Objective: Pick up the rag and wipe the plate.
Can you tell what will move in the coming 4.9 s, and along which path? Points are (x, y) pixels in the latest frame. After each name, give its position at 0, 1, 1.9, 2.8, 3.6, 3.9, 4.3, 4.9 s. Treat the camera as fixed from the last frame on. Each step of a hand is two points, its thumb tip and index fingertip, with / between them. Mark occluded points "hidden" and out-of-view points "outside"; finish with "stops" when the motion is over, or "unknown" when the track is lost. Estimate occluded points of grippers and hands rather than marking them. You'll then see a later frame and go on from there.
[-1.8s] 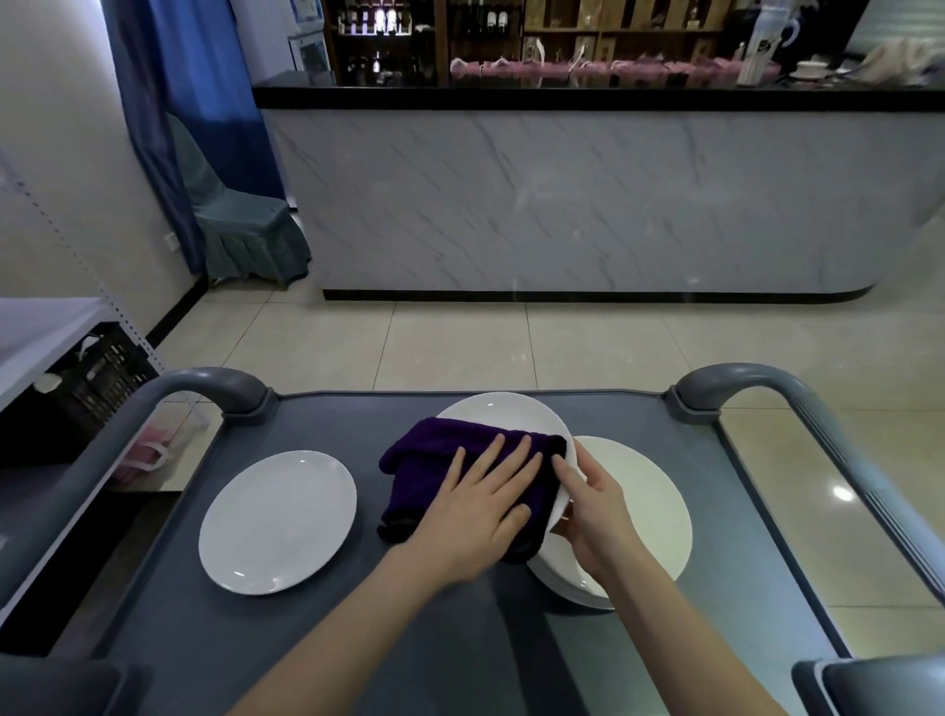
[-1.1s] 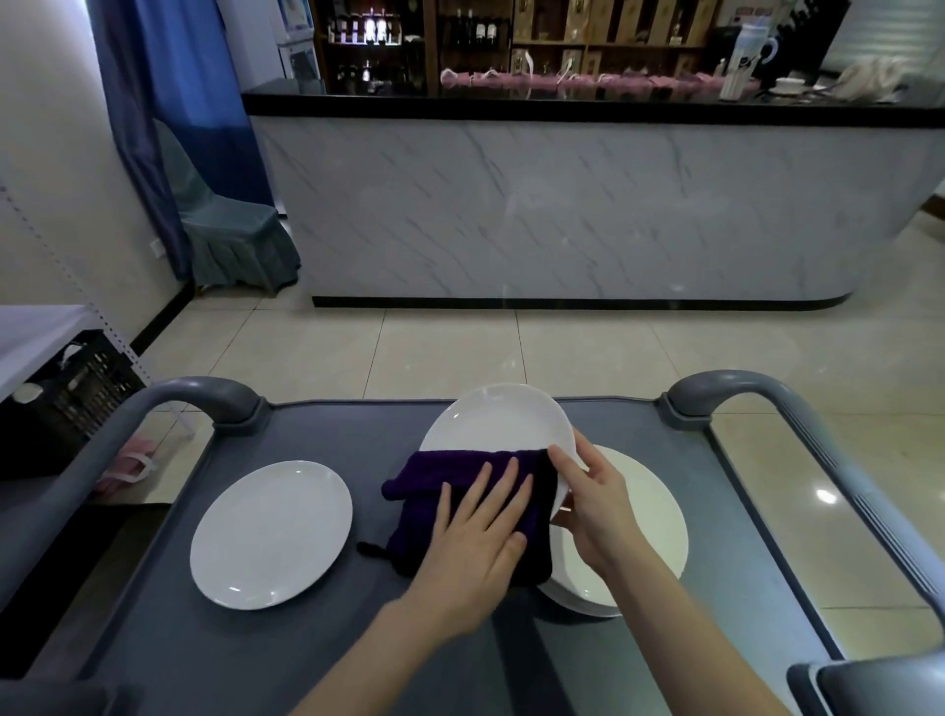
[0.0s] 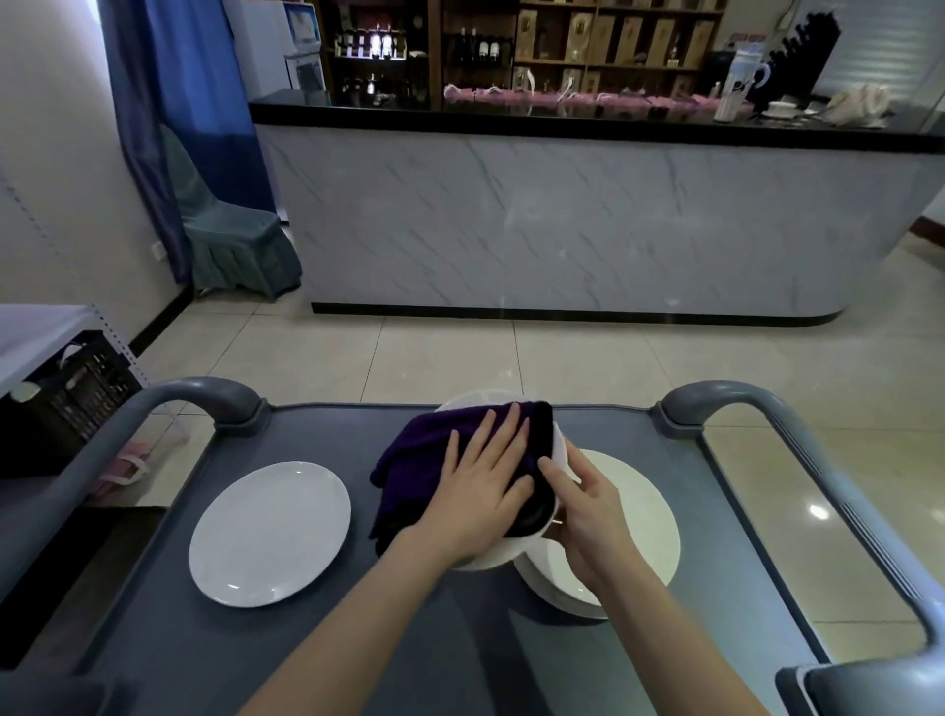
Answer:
purple and gray rag: (450, 472) (447, 505) (431, 507) (419, 511) (425, 513) (414, 537) (413, 523) (414, 537)
white round plate: (495, 478) (510, 505) (503, 500) (485, 506) (490, 529) (481, 498) (491, 526) (485, 519)
left hand: (527, 474)/(529, 417) (434, 399)/(415, 386) (454, 430)/(450, 430) (436, 422)/(417, 444) (448, 448)/(446, 448) (412, 448)/(413, 442) (445, 449)/(439, 447) (426, 450)/(425, 445)
right hand: (540, 459)/(535, 429) (548, 443)/(525, 416) (507, 417)/(496, 421) (507, 417)/(492, 421) (476, 425)/(477, 441) (535, 416)/(519, 428) (487, 431)/(487, 447) (504, 428)/(508, 426)

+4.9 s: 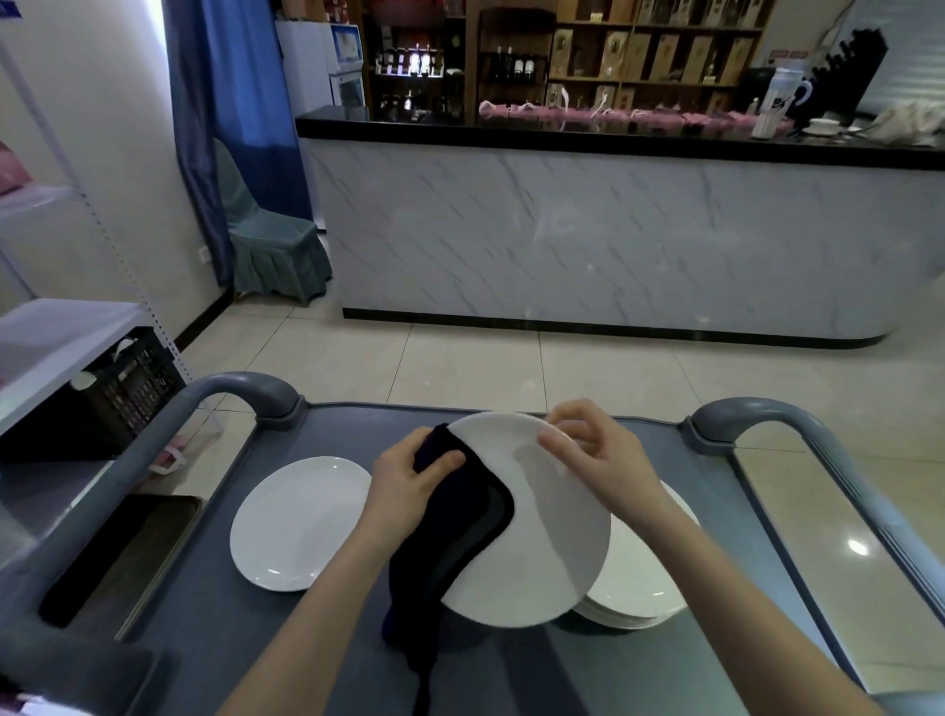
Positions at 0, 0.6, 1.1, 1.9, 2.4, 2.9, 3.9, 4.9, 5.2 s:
purple and gray rag: (447, 531) (451, 543) (460, 518) (446, 502) (449, 513) (470, 525) (443, 501) (443, 487) (465, 531)
white round plate: (517, 518) (509, 495) (526, 533) (516, 486) (526, 486) (516, 461) (519, 471) (517, 476) (502, 438)
left hand: (461, 448)/(460, 443) (446, 454)/(443, 443) (487, 454)/(479, 450) (457, 420)/(455, 420) (468, 428)/(469, 415) (447, 433)/(446, 423) (459, 418)/(454, 416) (456, 412)/(452, 414) (436, 434)/(425, 424)
right hand: (538, 430)/(542, 429) (575, 437)/(560, 460) (532, 436)/(530, 457) (552, 408)/(561, 444) (567, 420)/(559, 438) (581, 413)/(573, 447) (565, 408)/(561, 431) (540, 394)/(548, 428) (574, 403)/(556, 425)

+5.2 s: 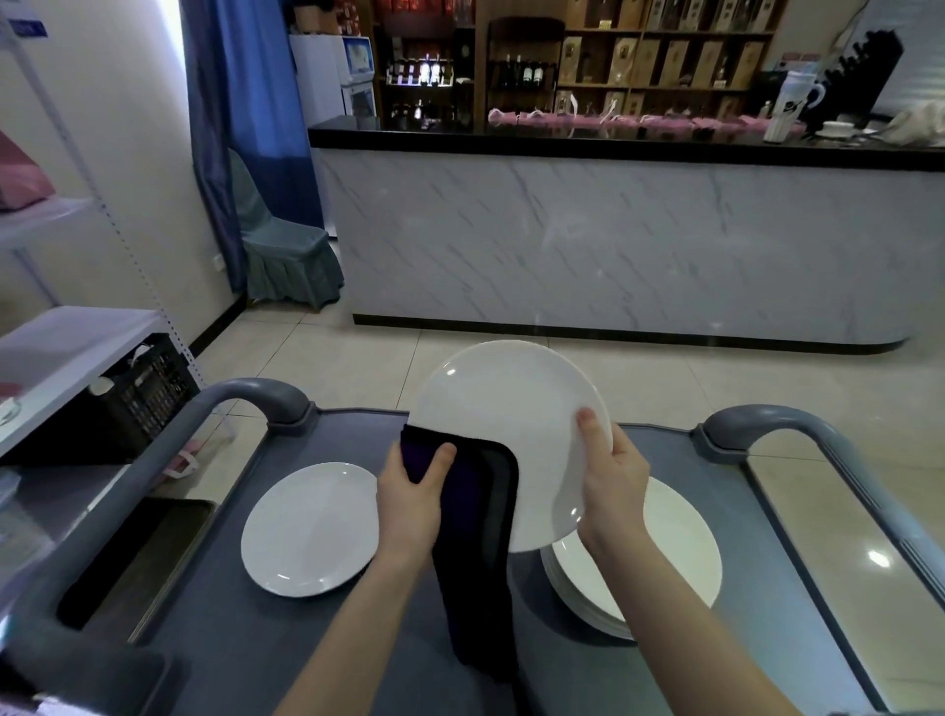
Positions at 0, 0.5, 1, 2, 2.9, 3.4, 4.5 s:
purple and gray rag: (472, 539) (452, 503) (447, 517) (461, 503) (448, 517) (449, 518) (448, 536)
white round plate: (509, 446) (527, 494) (523, 482) (531, 501) (513, 482) (528, 475) (502, 450)
left hand: (444, 441)/(433, 431) (471, 426)/(467, 418) (459, 441)/(454, 426) (487, 441)/(473, 430) (453, 435)/(447, 423) (466, 443)/(460, 422) (439, 445)/(432, 428)
right hand: (582, 411)/(564, 433) (545, 407)/(563, 446) (549, 410)/(553, 407) (542, 421)/(551, 450) (552, 412)/(548, 434) (556, 400)/(552, 422) (539, 541)/(512, 481)

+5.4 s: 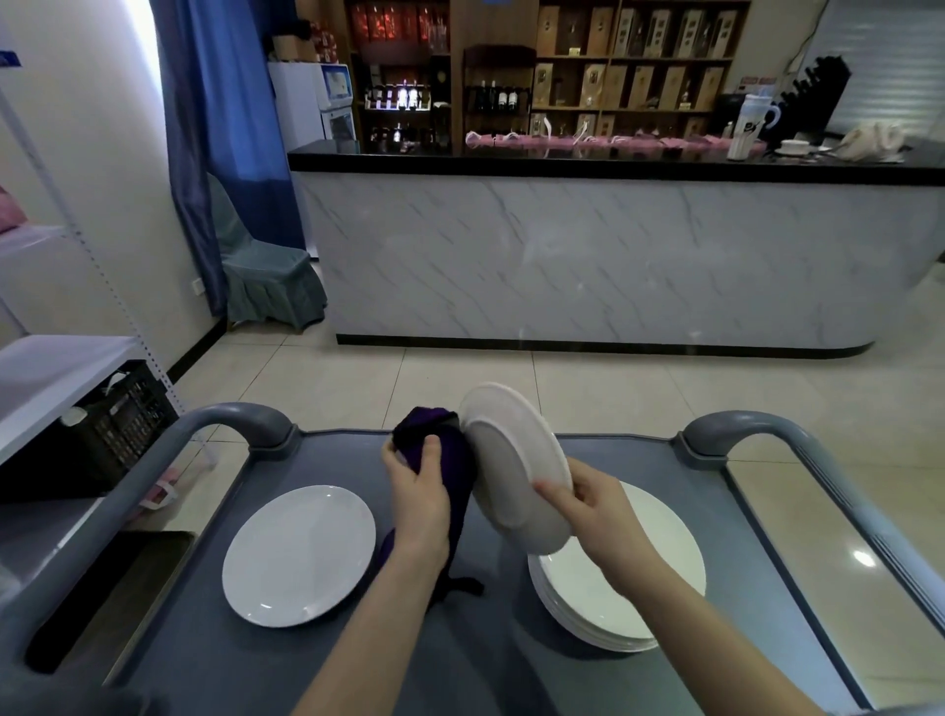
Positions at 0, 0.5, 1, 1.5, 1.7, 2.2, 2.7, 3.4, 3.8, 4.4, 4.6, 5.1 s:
purple and gray rag: (443, 480) (469, 487) (476, 506) (468, 470) (490, 482) (496, 478) (488, 518) (462, 582) stops
white round plate: (515, 468) (531, 448) (548, 458) (534, 493) (554, 471) (539, 471) (556, 487) (506, 447) (404, 506) (310, 539) (301, 541) (305, 548)
left hand: (429, 436)/(408, 425) (537, 495)/(552, 435) (520, 518)/(527, 460) (518, 454)/(532, 405) (495, 475)/(499, 426) (546, 480)/(565, 425) (489, 490)/(493, 441) (429, 511)/(428, 487) (335, 510)/(327, 502) (231, 593)/(221, 559) (222, 582)/(216, 548) (232, 577)/(239, 539)
right hand: (536, 480)/(531, 489) (569, 449)/(543, 450) (583, 453)/(564, 454) (569, 479)/(549, 484) (588, 463)/(568, 465) (582, 463)/(556, 462) (593, 482)/(575, 486) (530, 456)/(518, 464) (424, 539)/(395, 524) (380, 531)/(389, 483) (373, 534)/(365, 509) (370, 551)/(355, 527)

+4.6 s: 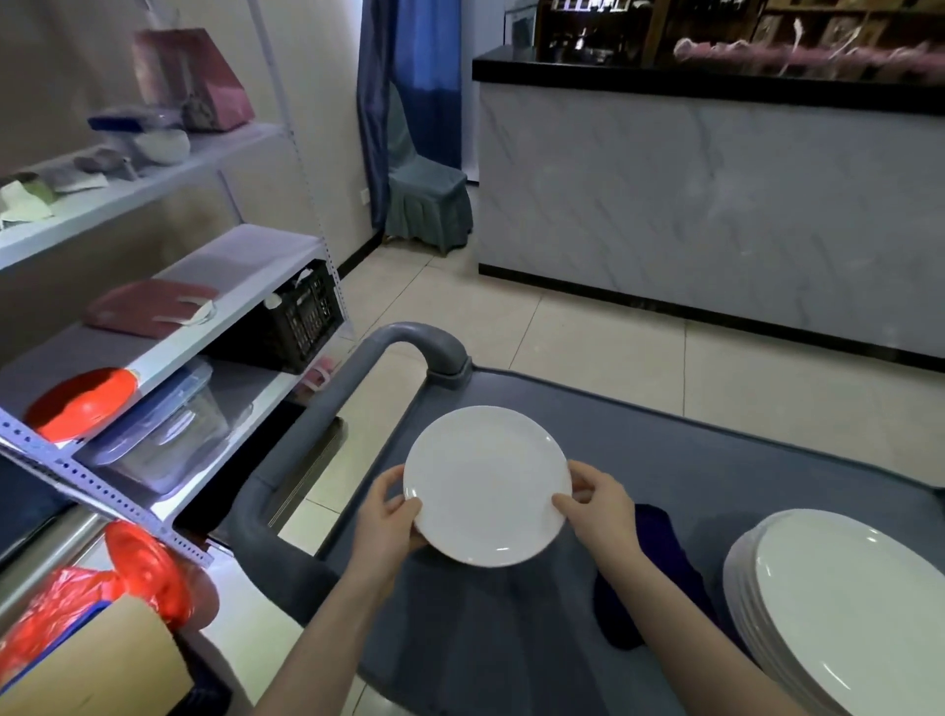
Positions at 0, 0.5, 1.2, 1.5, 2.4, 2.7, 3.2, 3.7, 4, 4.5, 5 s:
purple and gray rag: (653, 568) (653, 568) (653, 568) (653, 568) (653, 568) (653, 568) (653, 568) (634, 594) (645, 581) (679, 555) (724, 533)
white round plate: (864, 620) (864, 620) (864, 620) (864, 620) (847, 621) (849, 611) (780, 548) (754, 551) (755, 556) (763, 532) (768, 527)
left hand: (415, 503)/(412, 470) (414, 495)/(421, 461) (408, 496)/(403, 461) (506, 465)/(521, 451) (779, 603)/(768, 562) (769, 593)/(771, 560) (666, 512)/(669, 494) (621, 531)/(609, 513) (620, 521)/(612, 507) (704, 479)/(705, 457) (733, 571)/(768, 526)
right hand: (561, 502)/(553, 473) (545, 513)/(531, 484) (537, 506)/(539, 480) (627, 473)/(628, 456) outside outside (888, 577)/(885, 528) (846, 566)/(851, 524) (845, 569)/(854, 527) (859, 542)/(853, 508) (864, 542)/(858, 510)

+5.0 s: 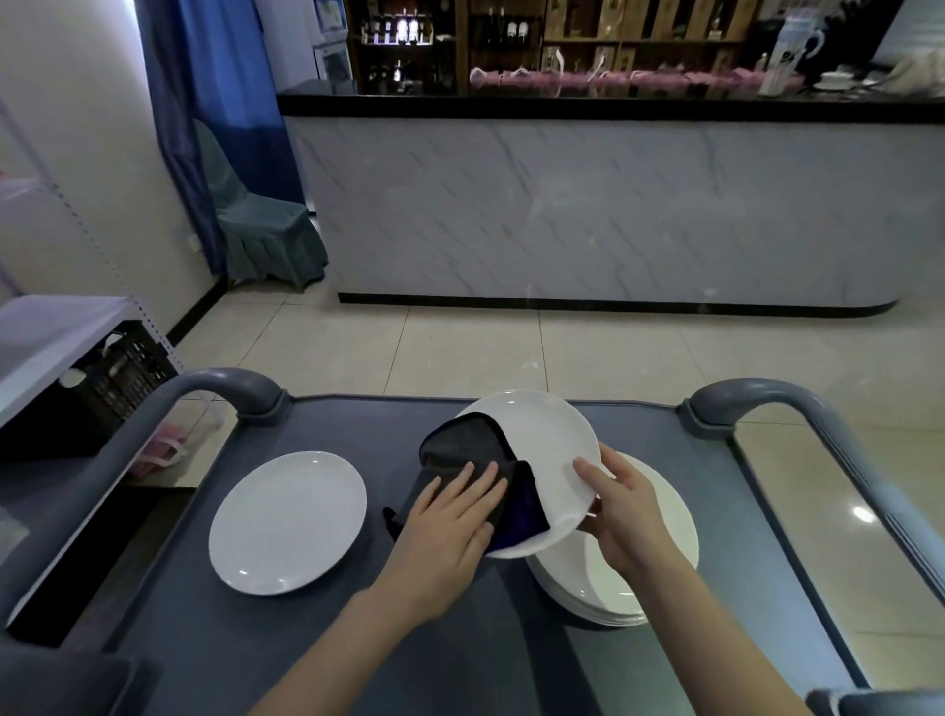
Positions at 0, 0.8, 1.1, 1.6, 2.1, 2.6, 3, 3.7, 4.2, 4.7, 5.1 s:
purple and gray rag: (472, 490) (476, 512) (497, 513) (480, 504) (496, 527) (482, 505) (478, 529) (473, 503) (487, 486) (488, 478) (474, 496)
white round plate: (521, 474) (534, 466) (508, 463) (525, 493) (512, 464) (520, 498) (533, 485) (528, 475) (519, 472) (526, 467) (515, 504)
left hand: (486, 520)/(505, 473) (497, 519)/(503, 464) (533, 503)/(545, 450) (498, 478)/(495, 426) (546, 508)/(561, 453) (516, 455)/(515, 404) (470, 449)/(454, 404) (474, 472)/(454, 420) (534, 499)/(527, 436) (543, 488)/(546, 429) (525, 452)/(507, 383)
right hand: (574, 464)/(568, 440) (588, 449)/(582, 422) (564, 452)/(554, 430) (579, 471)/(571, 445) (570, 455)/(557, 433) (567, 481)/(562, 448) (581, 475)/(575, 439) (576, 469)/(572, 432) (574, 459)/(564, 428) (581, 455)/(573, 423) (564, 477)/(552, 435)

